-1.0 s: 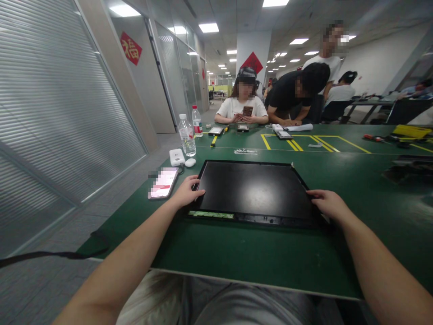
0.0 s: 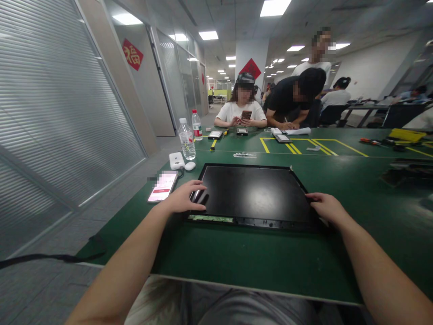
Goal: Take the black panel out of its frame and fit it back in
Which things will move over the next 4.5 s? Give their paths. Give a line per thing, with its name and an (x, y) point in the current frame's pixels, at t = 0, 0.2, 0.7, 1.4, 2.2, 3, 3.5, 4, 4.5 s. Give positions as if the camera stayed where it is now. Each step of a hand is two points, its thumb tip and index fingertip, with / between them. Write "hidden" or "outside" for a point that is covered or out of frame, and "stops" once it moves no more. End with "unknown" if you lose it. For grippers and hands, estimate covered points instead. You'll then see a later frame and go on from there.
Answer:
left hand: (206, 209)/(207, 191) (204, 213)/(208, 192) (203, 214)/(209, 193) (205, 209)/(207, 191) (195, 192)/(199, 189) (201, 184)/(200, 179) (200, 184)/(196, 176) (202, 184)/(200, 176) (203, 184)/(203, 178)

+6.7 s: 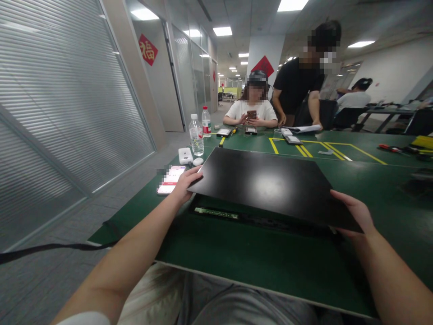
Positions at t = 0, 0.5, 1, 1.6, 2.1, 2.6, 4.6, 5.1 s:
black flat display panel: (266, 179) (308, 169) (334, 177) (367, 186) (361, 187) (360, 187) (289, 178) (265, 179)
left hand: (205, 174)/(207, 168) (212, 182)/(212, 175) (206, 192)/(214, 183) (201, 193)/(214, 184) (204, 190)/(215, 184) (208, 192)/(217, 188) (202, 169)/(209, 168) (198, 169)/(204, 165)
right hand: (327, 197)/(323, 190) (366, 196)/(369, 188) unknown

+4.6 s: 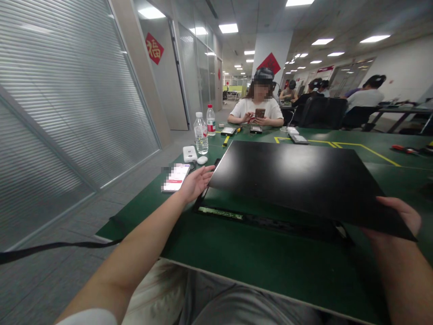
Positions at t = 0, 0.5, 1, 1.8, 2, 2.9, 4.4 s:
black flat display panel: (296, 179) (271, 179) (258, 179) (273, 174) (271, 177) (269, 184) (270, 184)
left hand: (207, 167)/(214, 167) (203, 167)/(209, 163) (200, 167)/(206, 158) (213, 177)/(214, 162) (214, 180)/(216, 165) (218, 188)/(221, 170) (218, 189)/(219, 169)
right hand: (370, 200)/(371, 190) (338, 200)/(336, 192) (328, 200)/(322, 191) (327, 196)/(330, 181) (327, 198)/(327, 184) (323, 202)/(321, 188) (322, 202)/(321, 191)

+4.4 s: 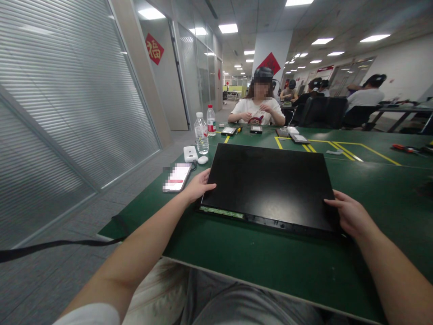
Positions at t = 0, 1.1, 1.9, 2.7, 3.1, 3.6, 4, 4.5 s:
black flat display panel: (270, 183) (268, 184) (265, 186) (262, 187) stops
left hand: (219, 188)/(220, 169) (219, 188)/(220, 169) (219, 187)/(220, 172) (220, 187)/(220, 174) (220, 187)/(219, 174) (219, 186)/(216, 175) (217, 184)/(212, 172) (218, 185)/(212, 174)

